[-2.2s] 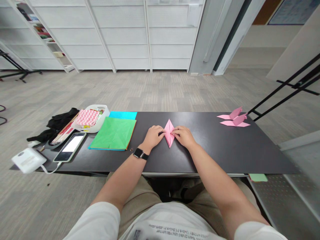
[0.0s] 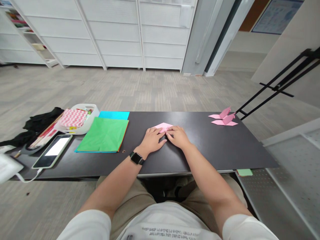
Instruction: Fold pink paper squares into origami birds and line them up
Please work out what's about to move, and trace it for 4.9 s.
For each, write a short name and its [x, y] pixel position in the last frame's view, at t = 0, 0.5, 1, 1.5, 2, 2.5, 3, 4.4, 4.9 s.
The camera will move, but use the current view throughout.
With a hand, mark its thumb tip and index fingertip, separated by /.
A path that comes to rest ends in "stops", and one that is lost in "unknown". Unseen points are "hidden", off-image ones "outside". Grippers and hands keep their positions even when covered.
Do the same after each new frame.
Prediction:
left hand: [166, 140]/[167, 134] [151, 132]/[152, 132] [162, 137]/[163, 132] [160, 137]/[161, 134] [160, 135]/[160, 134] [160, 134]/[162, 133] [160, 134]/[162, 136] [164, 137]/[162, 134] [160, 137]/[164, 134]
right hand: [167, 134]/[165, 134] [168, 134]/[165, 134] [166, 136]/[162, 135] [178, 128]/[176, 128] [166, 135]/[164, 133] [167, 134]/[168, 136] [165, 133]/[166, 133] [173, 133]/[166, 129] [168, 135]/[166, 135]

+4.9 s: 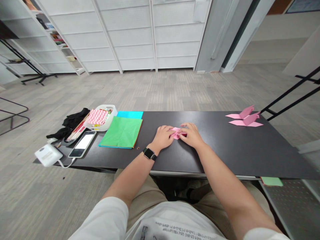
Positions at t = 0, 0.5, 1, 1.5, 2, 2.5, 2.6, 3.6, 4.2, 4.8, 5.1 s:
left hand: [172, 136]/[176, 134] [175, 134]/[176, 133] [175, 134]/[176, 133] [175, 135]/[176, 133] [169, 135]/[170, 130] [173, 136]/[175, 137] [173, 136]/[175, 137] [170, 130]/[170, 132] [177, 141]/[177, 137] [174, 134]/[175, 134] [173, 134]/[174, 134]
right hand: [180, 134]/[178, 134] [180, 134]/[180, 136] [179, 134]/[179, 131] [183, 131]/[181, 128] [180, 134]/[178, 130] [180, 134]/[178, 130] [180, 133]/[178, 130] [182, 130]/[181, 132] [181, 131]/[180, 131] [179, 135]/[180, 136] [179, 134]/[180, 135]

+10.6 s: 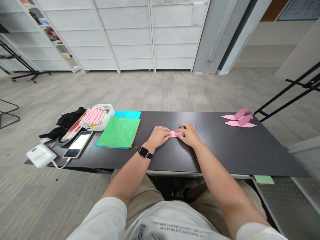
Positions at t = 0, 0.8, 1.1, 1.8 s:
partly folded pink origami paper: [174, 134] [175, 134] [175, 134] [172, 120]
left hand: [171, 136]/[172, 136] [173, 133]/[172, 135] [172, 132]/[173, 132] [168, 123]/[168, 124]
right hand: [177, 135]/[175, 132] [177, 134]/[175, 132] [177, 133]/[175, 131] [178, 128]/[178, 122]

